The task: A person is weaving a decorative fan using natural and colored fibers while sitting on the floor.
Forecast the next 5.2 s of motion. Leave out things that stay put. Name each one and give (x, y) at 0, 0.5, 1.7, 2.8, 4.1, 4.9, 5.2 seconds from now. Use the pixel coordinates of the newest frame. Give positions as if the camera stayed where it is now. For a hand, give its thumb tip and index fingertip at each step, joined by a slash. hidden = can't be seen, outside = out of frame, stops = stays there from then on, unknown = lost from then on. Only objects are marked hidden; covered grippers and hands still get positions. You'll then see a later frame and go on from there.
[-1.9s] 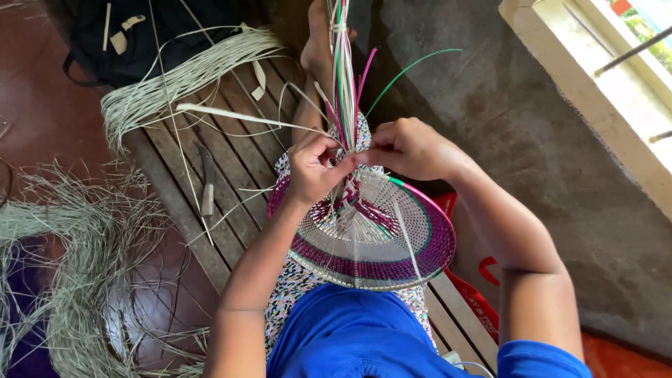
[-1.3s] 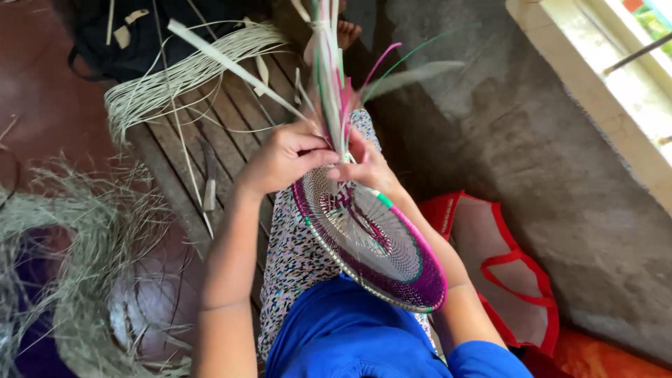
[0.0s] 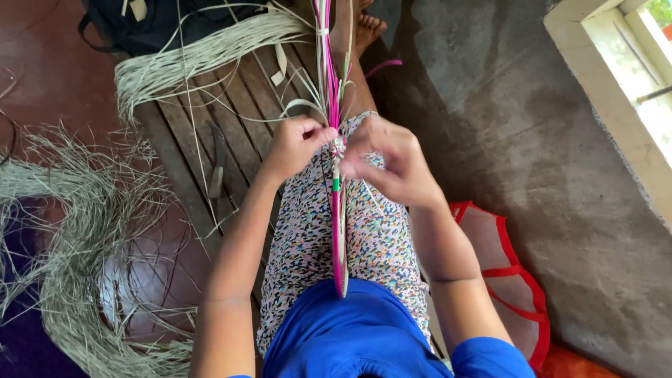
round woven fan with magenta band and fiber handle: (338, 205) (338, 205) (328, 196) (333, 208) (356, 198) (355, 198) (357, 205)
left hand: (333, 133)/(325, 143) (337, 138)/(316, 146) (320, 134)/(307, 140) (314, 135)/(307, 150) (345, 128)/(344, 135) (345, 125)/(342, 145) (358, 136)/(342, 147)
right hand: (339, 168)/(345, 159) (355, 111)/(351, 130) (337, 140)/(342, 142) (314, 178)/(330, 148) (364, 48)/(376, 30) (365, 147)/(374, 154) (362, 176)/(376, 177)

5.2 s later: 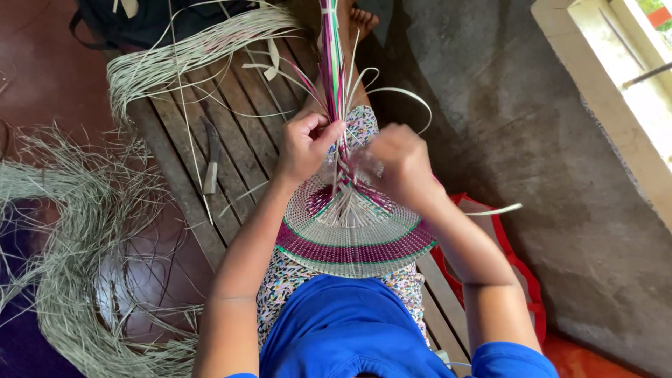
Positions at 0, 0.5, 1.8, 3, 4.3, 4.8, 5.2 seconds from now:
round woven fan with magenta band and fiber handle: (348, 194) (357, 199) (360, 208) (342, 213) (325, 193) (321, 195) (319, 189)
left hand: (347, 125)/(332, 137) (357, 135)/(341, 141) (350, 127)/(334, 151) (304, 161)/(299, 162) (275, 132)/(267, 121) (318, 125)/(311, 134) (320, 124)/(304, 136)
right hand: (351, 164)/(364, 165) (367, 91)/(368, 96) (339, 151)/(360, 108) (298, 167)/(295, 126) (310, 124)/(325, 114) (305, 133)/(319, 117) (312, 93)/(317, 94)

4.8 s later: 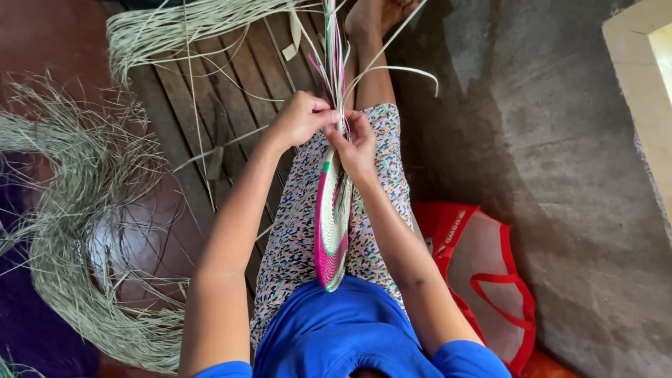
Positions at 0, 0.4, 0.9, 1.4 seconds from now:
right hand: (326, 128)/(343, 112) (341, 87)/(347, 88) (399, 109)/(372, 120) (350, 117)/(350, 121)

